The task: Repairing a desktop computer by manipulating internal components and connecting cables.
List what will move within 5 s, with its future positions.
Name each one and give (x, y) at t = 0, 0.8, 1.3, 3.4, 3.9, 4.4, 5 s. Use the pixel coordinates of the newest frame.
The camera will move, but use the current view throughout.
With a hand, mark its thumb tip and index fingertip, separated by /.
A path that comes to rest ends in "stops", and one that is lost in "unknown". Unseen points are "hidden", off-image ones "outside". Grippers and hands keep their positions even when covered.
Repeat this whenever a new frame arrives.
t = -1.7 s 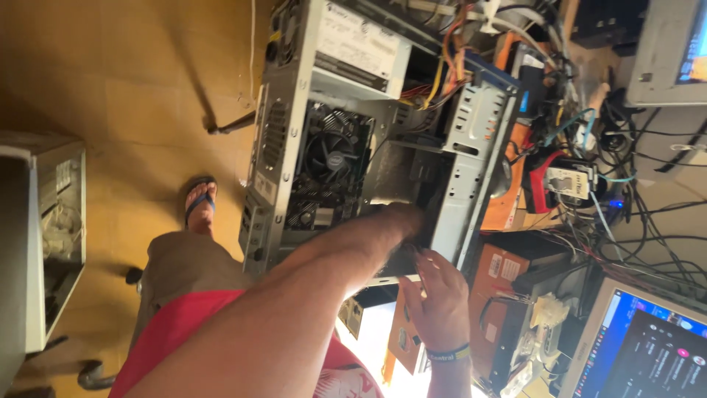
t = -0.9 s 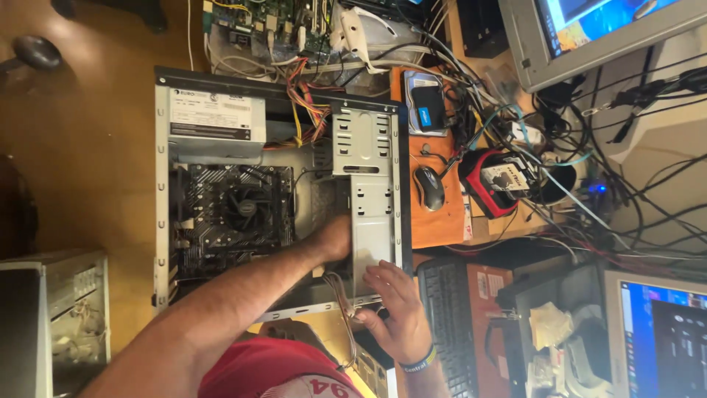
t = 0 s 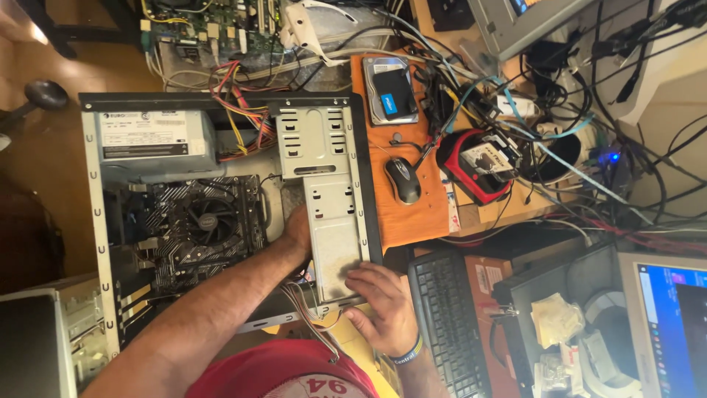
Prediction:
black SSD with blue label: (393, 94) (393, 94) (393, 94) (446, 111) (425, 273) (426, 309) (428, 320)
left hand: (305, 227)/(315, 218) (293, 235)/(304, 224) (315, 237)/(327, 224) (149, 323)/(153, 302) (93, 296)/(110, 272) (178, 294)/(192, 266) (393, 114)/(385, 86)
right hand: (347, 313)/(348, 283) (351, 305)/(350, 284) (354, 309)/(351, 287) (460, 119)/(466, 101) (416, 286)/(440, 264) (420, 320)/(446, 309) (422, 320)/(451, 310)

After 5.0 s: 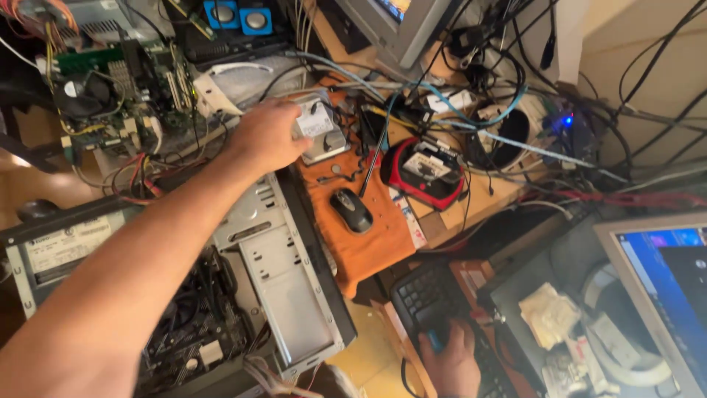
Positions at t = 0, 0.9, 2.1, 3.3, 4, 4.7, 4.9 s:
silver 3.5-inch hard drive: (317, 132) (320, 135) (224, 335) (192, 332) (234, 284) (227, 271) (231, 268)
left hand: (313, 147)/(298, 122) (317, 175)/(339, 89) outside/(173, 286) (157, 370)/(153, 359) (206, 313)/(204, 302) (203, 305)/(203, 284) (208, 297)/(208, 276)
right hand: (423, 338)/(451, 318) (414, 329)/(424, 310) (236, 341)/(205, 297) outside/(254, 353) (284, 366)/(306, 333) (292, 362)/(304, 334) (292, 360)/(304, 334)

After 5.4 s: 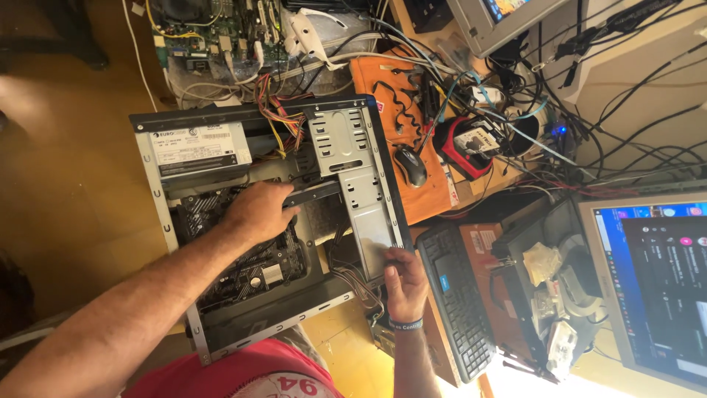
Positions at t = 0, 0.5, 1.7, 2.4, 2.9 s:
left hand: (301, 213)/(294, 195) (300, 205)/(293, 186) (320, 204)/(306, 191) (318, 208)/(309, 193) (314, 210)/(308, 194)
right hand: (390, 267)/(392, 253) (391, 266)/(393, 253) (392, 268)/(389, 254) (402, 264)/(393, 255) (405, 259)/(394, 255)

